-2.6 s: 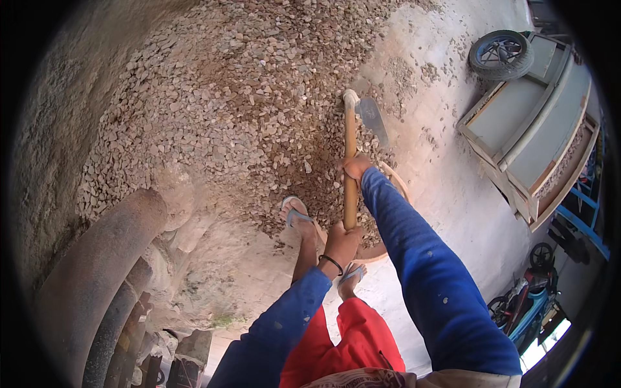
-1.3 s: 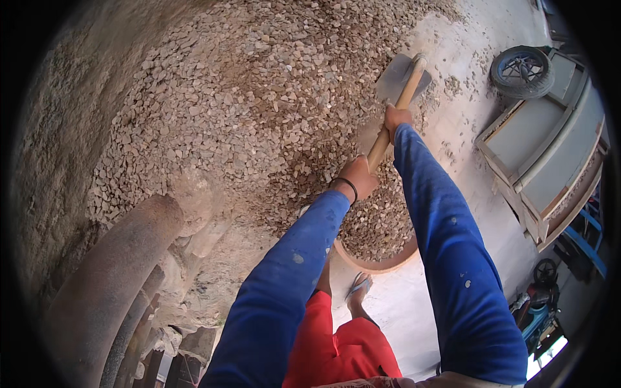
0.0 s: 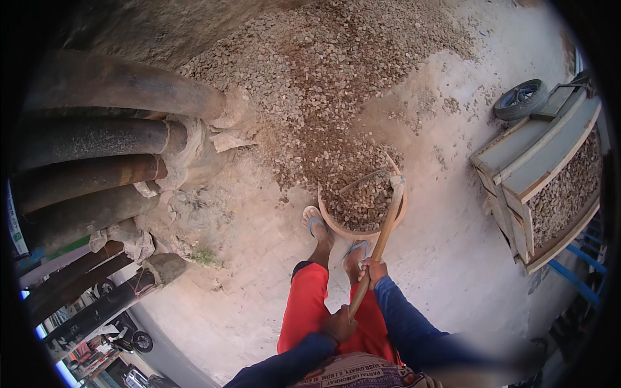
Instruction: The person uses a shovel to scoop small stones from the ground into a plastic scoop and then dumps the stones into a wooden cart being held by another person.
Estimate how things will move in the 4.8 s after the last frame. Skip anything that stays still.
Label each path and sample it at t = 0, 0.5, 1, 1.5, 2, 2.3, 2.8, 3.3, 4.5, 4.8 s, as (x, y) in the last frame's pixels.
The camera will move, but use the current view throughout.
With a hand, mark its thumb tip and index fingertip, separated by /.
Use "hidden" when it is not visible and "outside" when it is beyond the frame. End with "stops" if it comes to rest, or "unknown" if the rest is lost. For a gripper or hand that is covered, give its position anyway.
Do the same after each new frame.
wooden-handled hoe shovel: (386, 231) (379, 99) (378, 94) stops
orange plastic scoop: (363, 199) (363, 199) (363, 199) (363, 203) (363, 200) (363, 217) (403, 258) (501, 292) (598, 183) (583, 220)
left hand: (354, 321)/(346, 312) (299, 225)/(303, 229) (308, 223)/(309, 230) (320, 199)/(322, 205) (328, 205)/(332, 211) (327, 223)/(331, 231) (337, 257)/(340, 265) (483, 254)/(472, 259) unknown
right hand: (364, 259)/(365, 261) (383, 99)/(380, 101) (404, 152)/(404, 158) (401, 172)/(403, 180) (394, 191)/(398, 201) (399, 216)/(399, 221) (449, 273)/(439, 280) (515, 314)/(502, 320) unknown

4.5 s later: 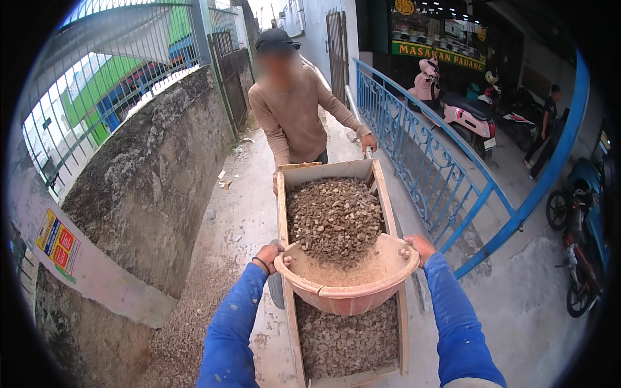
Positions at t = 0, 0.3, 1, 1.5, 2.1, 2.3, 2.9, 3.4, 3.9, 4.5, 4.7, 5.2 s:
orange plastic scoop: (346, 274) (358, 339) outside outside outside outside outside (273, 387) (258, 337) (241, 347) (265, 347) (249, 355)
left hand: (281, 248)/(286, 249) (293, 324)/(299, 327) outside outside outside outside outside outside outside outside outside outside
right hand: (406, 239)/(401, 242) (421, 301)/(416, 302) unknown

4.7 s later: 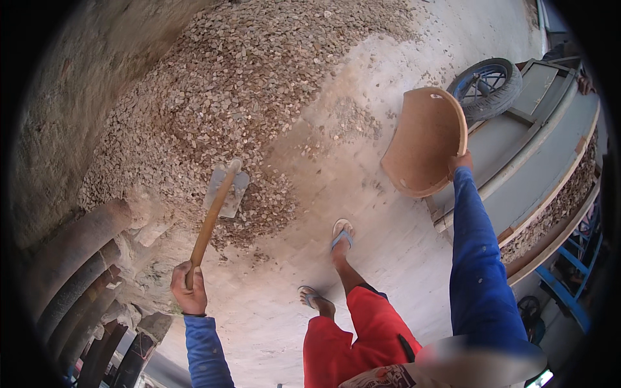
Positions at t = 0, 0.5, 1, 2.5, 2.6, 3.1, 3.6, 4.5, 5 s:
wooden-handled hoe shovel: (215, 210) (214, 201) (211, 207) (247, 222) (266, 179) (272, 207) (199, 247) (283, 217) (195, 237)
orange plastic scoop: (425, 142) (369, 123) (341, 134) (315, 190) stops
left hand: (196, 270)/(191, 266) (182, 266)/(180, 262) (185, 261)/(182, 258) (278, 271)/(266, 268) (293, 239)/(284, 237) (252, 211)/(262, 213) (181, 248)/(184, 250) (285, 219)/(287, 225) (181, 243)/(182, 245)
right hand: (452, 155)/(461, 147) (411, 144)/(414, 142) (377, 154)/(383, 149) (297, 227)/(299, 238) (286, 216)/(289, 220) (337, 230)/(316, 212) (193, 255)/(188, 243) (360, 238)/(352, 220) (189, 244)/(185, 232)

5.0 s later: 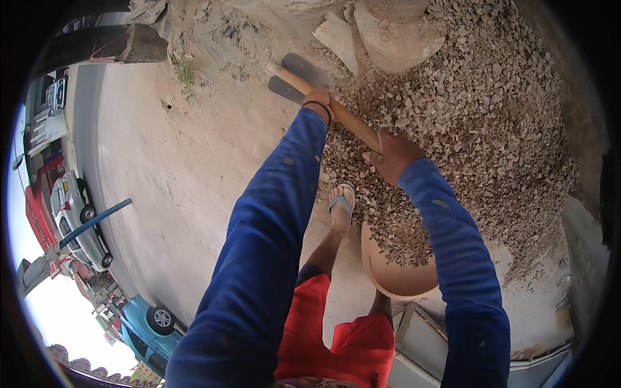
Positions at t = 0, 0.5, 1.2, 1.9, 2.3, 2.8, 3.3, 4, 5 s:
wooden-handled hoe shovel: (336, 109) (401, 170) (348, 210) (349, 179) (404, 230) (325, 259) (333, 234) (395, 284) (390, 150)
left hand: (326, 90)/(324, 94) (409, 175)/(410, 178) (382, 237)/(378, 239) (369, 182)/(364, 184) (415, 243)/(413, 246) (349, 264)/(344, 265) (356, 241)/(354, 241) (413, 309)/(409, 311) (404, 152)/(407, 155)
right hand: (373, 158)/(386, 142) (425, 267)/(435, 256) (395, 307)/(405, 298) (379, 268)/(393, 249) (404, 324)/(418, 310) (368, 339)/(376, 326) (347, 293)/(350, 291) (401, 369)/(408, 361) (448, 243)/(455, 228)

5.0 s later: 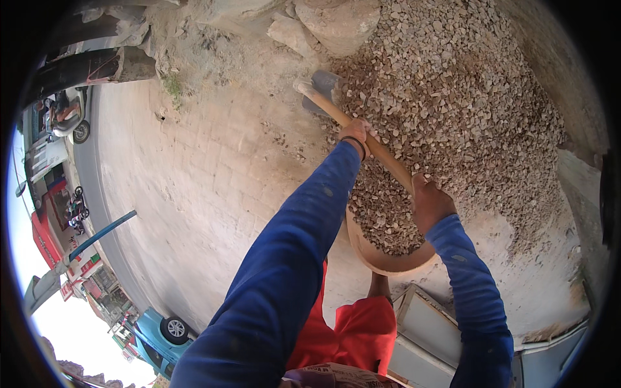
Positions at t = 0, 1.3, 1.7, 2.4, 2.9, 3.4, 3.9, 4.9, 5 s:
wooden-handled hoe shovel: (343, 118) (351, 157) (293, 95) (386, 196) (377, 249) (291, 118) (379, 204) (307, 113) (331, 121)
left hand: (362, 121)/(365, 123) (385, 182)/(380, 181) (313, 97)/(315, 98) (387, 200)/(386, 203) (394, 279)/(389, 277) (308, 124)/(308, 127) (377, 206)/(375, 209) (288, 131)/(281, 124) (316, 136)/(315, 125)
right hand: (416, 199)/(421, 184) (405, 260)/(412, 250) (360, 159)/(371, 146) (385, 293)/(399, 280) (385, 341)/(395, 331) (325, 201)/(336, 193) (378, 286)/(387, 281) (443, 235)/(445, 234) (449, 226)/(451, 226)

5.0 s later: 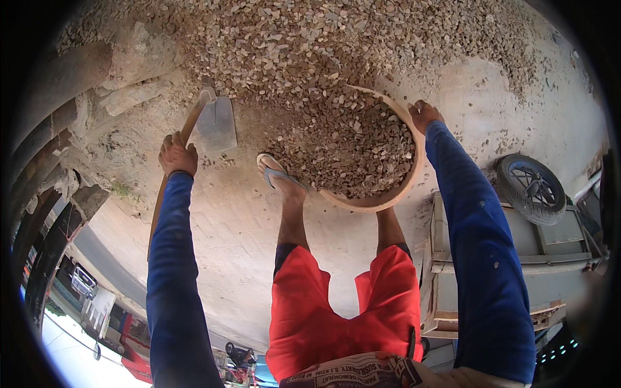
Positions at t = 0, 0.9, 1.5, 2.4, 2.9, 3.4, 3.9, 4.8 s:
wooden-handled hoe shovel: (188, 126) (176, 149) stops
orange plastic scoop: (369, 150) (357, 158) (309, 188) (407, 349) (417, 339) (489, 324) (539, 300) (500, 324)
left hand: (189, 148)/(181, 142) (312, 186)/(332, 181) (221, 213)/(241, 212) (389, 353)/(376, 343) (445, 327)/(428, 330) (520, 305)/(509, 308) (573, 275)/(570, 272) (539, 296)/(535, 289)
right hand: (409, 106)/(416, 104) (385, 94)/(399, 102) (397, 186)/(404, 185) (424, 347)/(407, 335) (412, 339)/(400, 336) (482, 329)/(475, 327) (530, 317)/(531, 314) (501, 333)/(500, 329)

